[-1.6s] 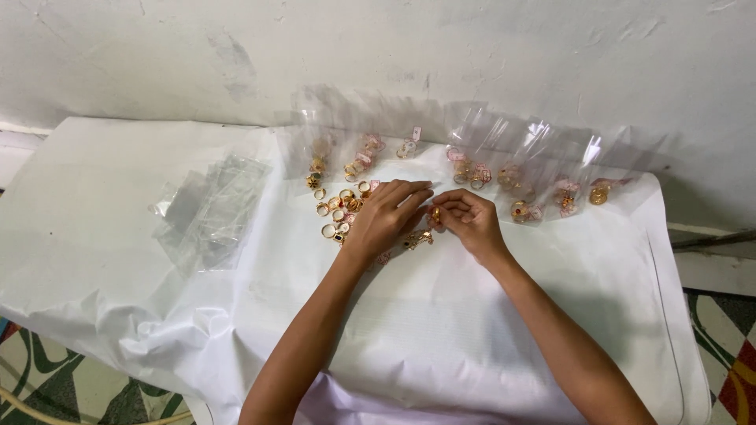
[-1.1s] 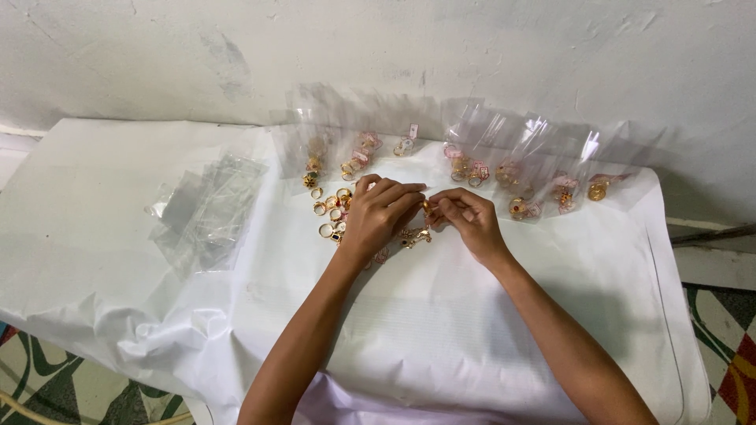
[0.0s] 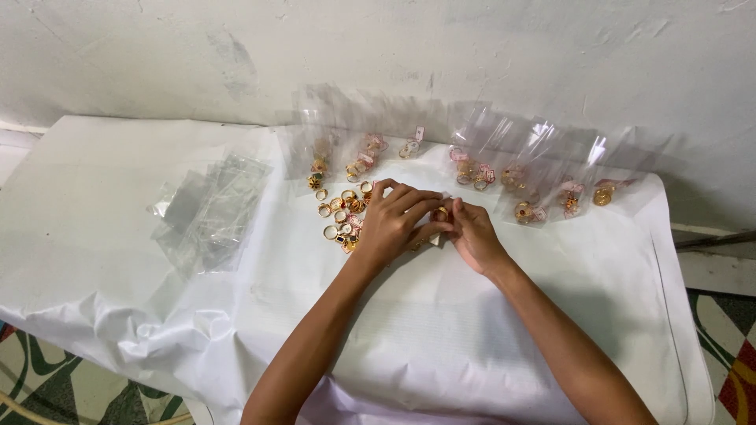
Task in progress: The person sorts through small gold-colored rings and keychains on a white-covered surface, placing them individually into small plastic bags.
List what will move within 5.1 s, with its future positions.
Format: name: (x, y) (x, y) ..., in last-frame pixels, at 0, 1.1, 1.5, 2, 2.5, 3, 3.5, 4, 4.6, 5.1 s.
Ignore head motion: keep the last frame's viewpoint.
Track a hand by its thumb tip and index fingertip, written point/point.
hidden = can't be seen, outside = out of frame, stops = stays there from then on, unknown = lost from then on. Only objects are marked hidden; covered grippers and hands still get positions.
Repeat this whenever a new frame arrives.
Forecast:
ornate gold ring with pink tag: (442, 214) (444, 219) (442, 215) (437, 203) (437, 205) (443, 197) (446, 206) (443, 194) (443, 193) (480, 173)
small clear plastic bag: hidden hidden hidden (413, 213) (418, 212) (412, 212) (416, 213) (407, 204) (395, 205) (432, 199)
left hand: (452, 222)/(441, 204) (448, 231)/(449, 210) (444, 226)/(445, 205) (441, 222)/(434, 194) (432, 220)/(435, 200) (419, 194)/(419, 193) (420, 197)/(419, 204) (417, 194)/(415, 180) (401, 182)/(387, 166) (425, 202)/(417, 185)
right hand: (457, 200)/(441, 218) (439, 218)/(441, 210) (441, 212)/(440, 204) (447, 205)/(445, 192) (444, 206)/(443, 195) (452, 200)/(448, 187) (445, 204)/(443, 197) (449, 201)/(449, 182) (449, 200)/(452, 185) (487, 183)/(492, 166)

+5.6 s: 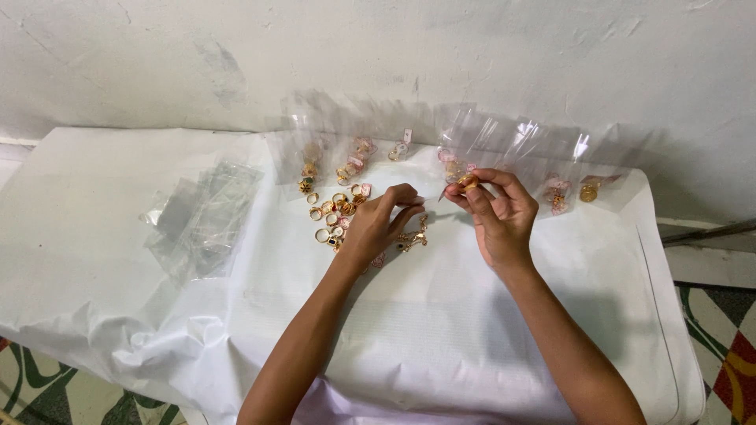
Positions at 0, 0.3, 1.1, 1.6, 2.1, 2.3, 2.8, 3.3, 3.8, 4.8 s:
ornate gold ring with pink tag: (468, 182) (466, 182) (458, 188) (469, 179) (469, 176) (469, 175) (470, 177) (447, 196) (460, 184) (458, 197)
small clear plastic bag: (425, 213) (427, 213) (423, 214) (422, 210) (422, 206) (422, 206) (416, 220) (414, 226) (417, 219) (423, 222)
right hand: (470, 190)/(475, 171) (470, 191)/(475, 172) (460, 195)/(465, 177) (473, 187)/(480, 169) (473, 184)/(480, 166) (474, 183)/(480, 166) (475, 179)/(477, 167) (449, 196)/(446, 186) (459, 186)/(458, 182) (445, 201)/(446, 196)

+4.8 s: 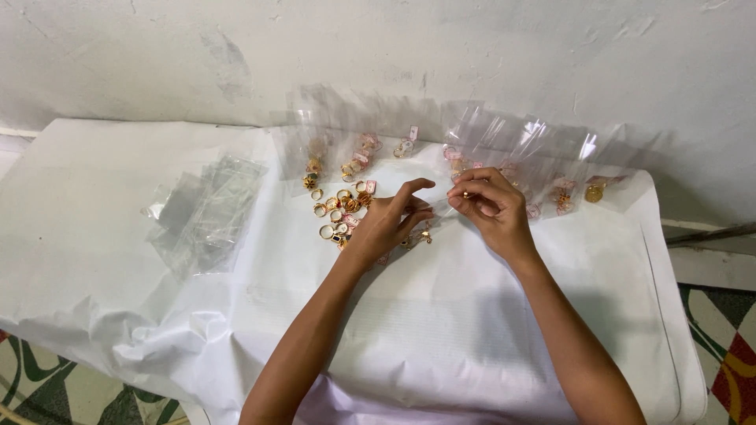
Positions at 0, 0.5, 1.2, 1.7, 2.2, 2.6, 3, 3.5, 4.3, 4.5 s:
ornate gold ring with pink tag: (465, 195) (461, 192) (449, 207) (443, 203) (445, 202) (444, 202) (439, 204) (483, 198) (549, 190) (597, 205)
small clear plastic bag: (429, 220) (427, 222) (427, 231) (424, 233) (424, 229) (421, 227) (421, 225) (418, 213) (570, 181) (610, 189)
left hand: (431, 217)/(432, 182) (433, 217)/(433, 187) (435, 224)/(436, 192) (437, 223)/(437, 193) (435, 220)/(437, 201) (434, 219)/(436, 201) (432, 213)/(432, 198) (438, 226)/(435, 190) (426, 210)/(425, 194) (425, 206)/(423, 198)
right hand: (452, 199)/(453, 194) (452, 203)/(454, 183) (452, 196)/(447, 192) (448, 199)/(446, 191) (451, 200)/(445, 194) (447, 206)/(448, 196) (444, 210)/(446, 196) (449, 201)/(449, 198) (600, 164)/(594, 167) (633, 161)/(625, 163)

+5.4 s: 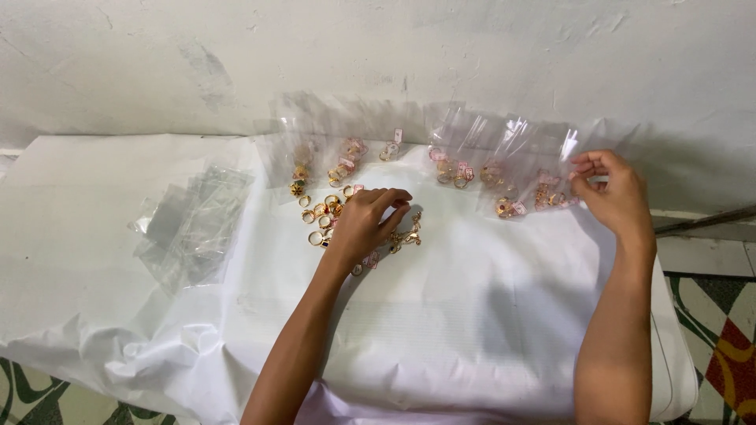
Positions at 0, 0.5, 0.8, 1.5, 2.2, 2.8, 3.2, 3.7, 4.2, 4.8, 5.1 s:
thin gold ring with round white tag: hidden (388, 229) (388, 229) (396, 229) (402, 220) (426, 213) (423, 200) (425, 203) (427, 205) (422, 204) (422, 200)
small clear plastic bag: hidden hidden hidden (217, 184) (349, 185) (378, 201) (386, 203) (389, 205) (389, 206) (391, 207) (394, 213)
left hand: (406, 205)/(406, 200) (333, 165)/(336, 165) (253, 196)/(225, 174) (201, 175)/(186, 162) (349, 171)/(343, 157) (372, 182)/(370, 165) (381, 188)/(382, 174) (381, 190)/(384, 178) (381, 190)/(385, 179) (389, 194)/(387, 181) (392, 200)/(389, 194)
right hand: (577, 179)/(574, 164) (608, 149)/(599, 137) (412, 223)/(405, 223) (399, 235)/(398, 234) (407, 223)/(408, 224) (432, 202)/(426, 212) (421, 209)/(427, 193) (425, 208)/(427, 187) (426, 208)/(433, 191) (424, 206)/(426, 196) (423, 208)/(429, 181)

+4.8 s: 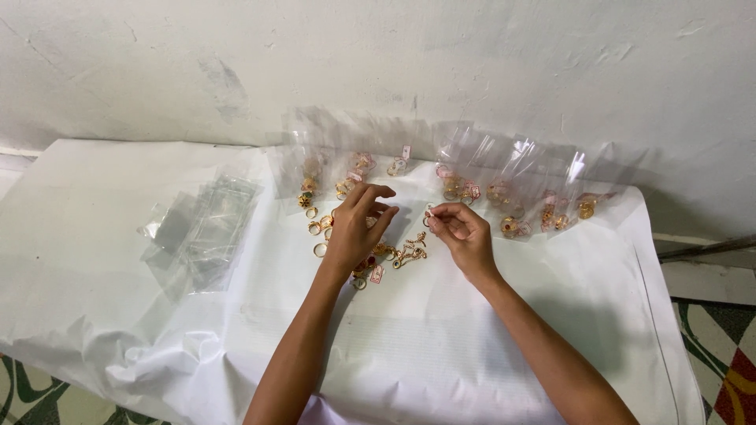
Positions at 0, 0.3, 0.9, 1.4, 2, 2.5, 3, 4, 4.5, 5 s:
thin gold ring with round white tag: (428, 220) (428, 216) (427, 215) (425, 218) (421, 221) (417, 226) (410, 231) (404, 198) (401, 183) (397, 177)
small clear plastic bag: (397, 222) (400, 228) (405, 237) (409, 245) (410, 245) (407, 239) (402, 238) (401, 236) (409, 170) (402, 152)
left hand: (395, 209)/(394, 196) (398, 215)/(395, 209) (402, 221)/(397, 194) (413, 232)/(408, 206) (412, 230)/(407, 207) (413, 230)/(410, 217) (412, 237)/(409, 213) (407, 218)/(391, 180) (264, 209)/(248, 185) (263, 207)/(261, 192)
right hand: (430, 221)/(432, 212) (429, 223)/(436, 197) (433, 218)/(433, 207) (429, 218)/(431, 213) (424, 222)/(427, 219) (426, 224)/(422, 226) (427, 224)/(421, 216) (415, 229)/(412, 221) (412, 181)/(409, 181) (417, 170)/(420, 150)

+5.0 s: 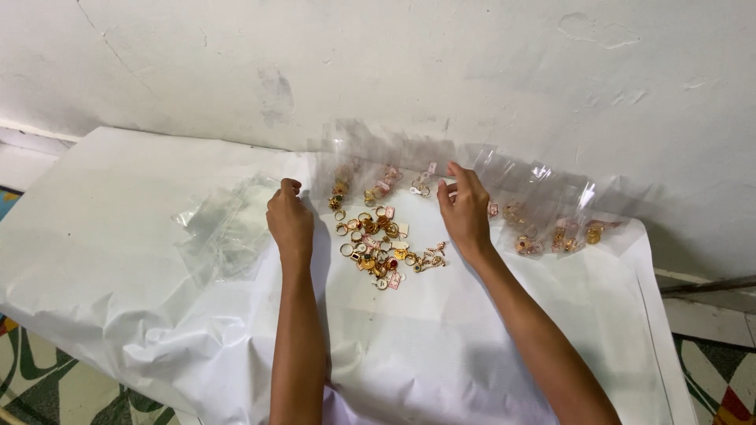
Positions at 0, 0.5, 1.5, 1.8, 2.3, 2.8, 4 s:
gold ring with dark stone and pink tag: hidden (375, 208) (451, 238) (447, 239) (449, 228) (449, 222) (445, 231)
small clear plastic bag: hidden (272, 193) (373, 204) (421, 223) (435, 228) (437, 220) (438, 232)
left hand: (296, 205)/(296, 191) (298, 207)/(294, 199) (363, 181)/(372, 172) (418, 208)/(423, 192) (441, 210)/(447, 205) (435, 205)/(446, 199) (445, 223)/(446, 221)
right hand: (445, 182)/(450, 165) (374, 212)/(384, 215) (457, 228)/(454, 241) (455, 231)/(447, 240) (447, 235)/(441, 231) (450, 232)/(444, 224) (445, 242)/(443, 236)

